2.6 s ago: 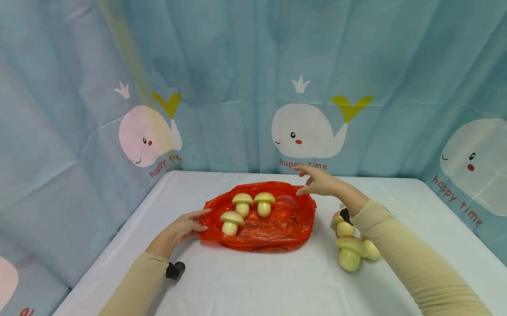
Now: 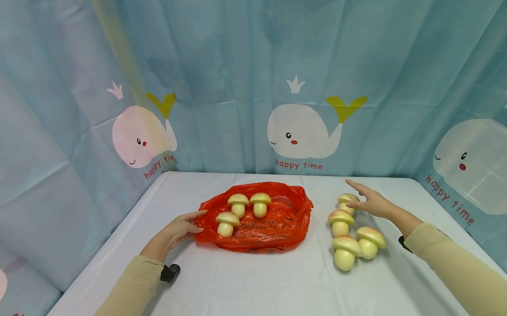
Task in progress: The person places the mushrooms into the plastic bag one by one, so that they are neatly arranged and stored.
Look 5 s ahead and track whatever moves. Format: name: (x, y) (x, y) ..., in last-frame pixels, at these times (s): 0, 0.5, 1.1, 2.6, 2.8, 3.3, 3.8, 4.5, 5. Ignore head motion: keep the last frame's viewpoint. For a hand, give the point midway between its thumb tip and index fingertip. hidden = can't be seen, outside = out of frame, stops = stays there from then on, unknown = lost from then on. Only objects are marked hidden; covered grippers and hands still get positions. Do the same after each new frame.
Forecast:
pale yellow toy mushroom: (348, 204) (348, 204) (347, 204) (323, 184) (312, 186) (280, 198) (262, 209) (251, 222) (249, 224)
right hand: (343, 194) (348, 197) (344, 200) (322, 177) (310, 179) (280, 193) (260, 203) (247, 217) (246, 220)

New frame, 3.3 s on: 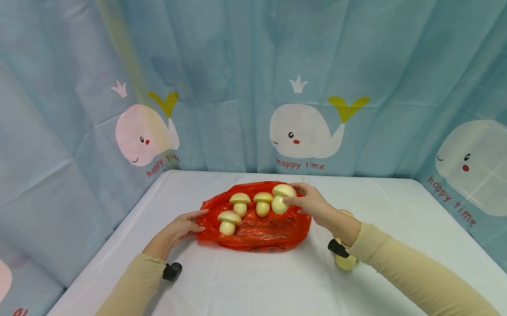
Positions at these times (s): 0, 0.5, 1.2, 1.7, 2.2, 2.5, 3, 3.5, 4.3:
pale yellow toy mushroom: (282, 197) (264, 208) (253, 221) stops
right hand: (282, 192) (262, 202) (249, 216) (248, 219) (258, 214) (272, 207) (303, 193) (329, 194) (336, 210)

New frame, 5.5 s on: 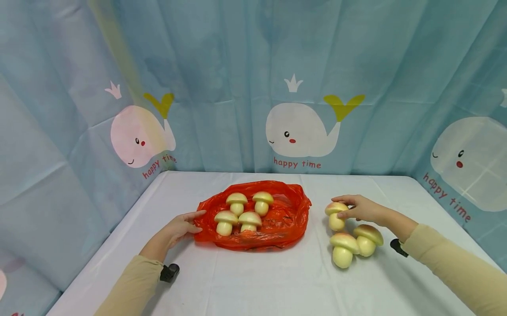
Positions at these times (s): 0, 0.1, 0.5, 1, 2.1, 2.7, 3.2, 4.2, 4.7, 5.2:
pale yellow toy mushroom: (337, 215) (336, 212) (323, 198) (302, 191) (283, 202) stops
right hand: (331, 210) (330, 206) (319, 192) (296, 185) (277, 198) (273, 197) (275, 193) (332, 197) (348, 206) (362, 227)

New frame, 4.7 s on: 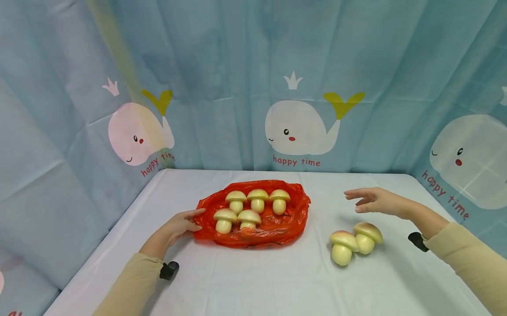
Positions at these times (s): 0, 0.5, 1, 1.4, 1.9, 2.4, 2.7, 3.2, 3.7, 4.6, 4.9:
pale yellow toy mushroom: (367, 237) (367, 237) (367, 237) (367, 232) (358, 214) (328, 198) (310, 193) (284, 195) (274, 207) (270, 219) (271, 219)
right hand: (348, 204) (362, 225) (363, 234) (363, 230) (354, 212) (325, 197) (305, 191) (279, 190) (270, 203) (267, 218) (269, 214)

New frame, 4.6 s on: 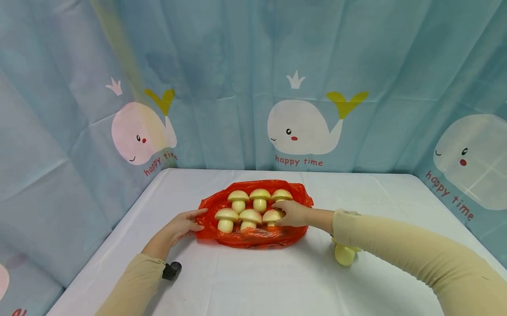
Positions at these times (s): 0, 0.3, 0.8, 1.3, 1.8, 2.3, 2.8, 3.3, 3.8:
pale yellow toy mushroom: (345, 250) (345, 250) (345, 250) (345, 250) (345, 250) (345, 247) (338, 234) (312, 196) (295, 202)
right hand: (269, 217) (271, 214) (291, 203) (324, 209) (342, 235) (340, 244) (333, 228) (310, 193) (289, 199)

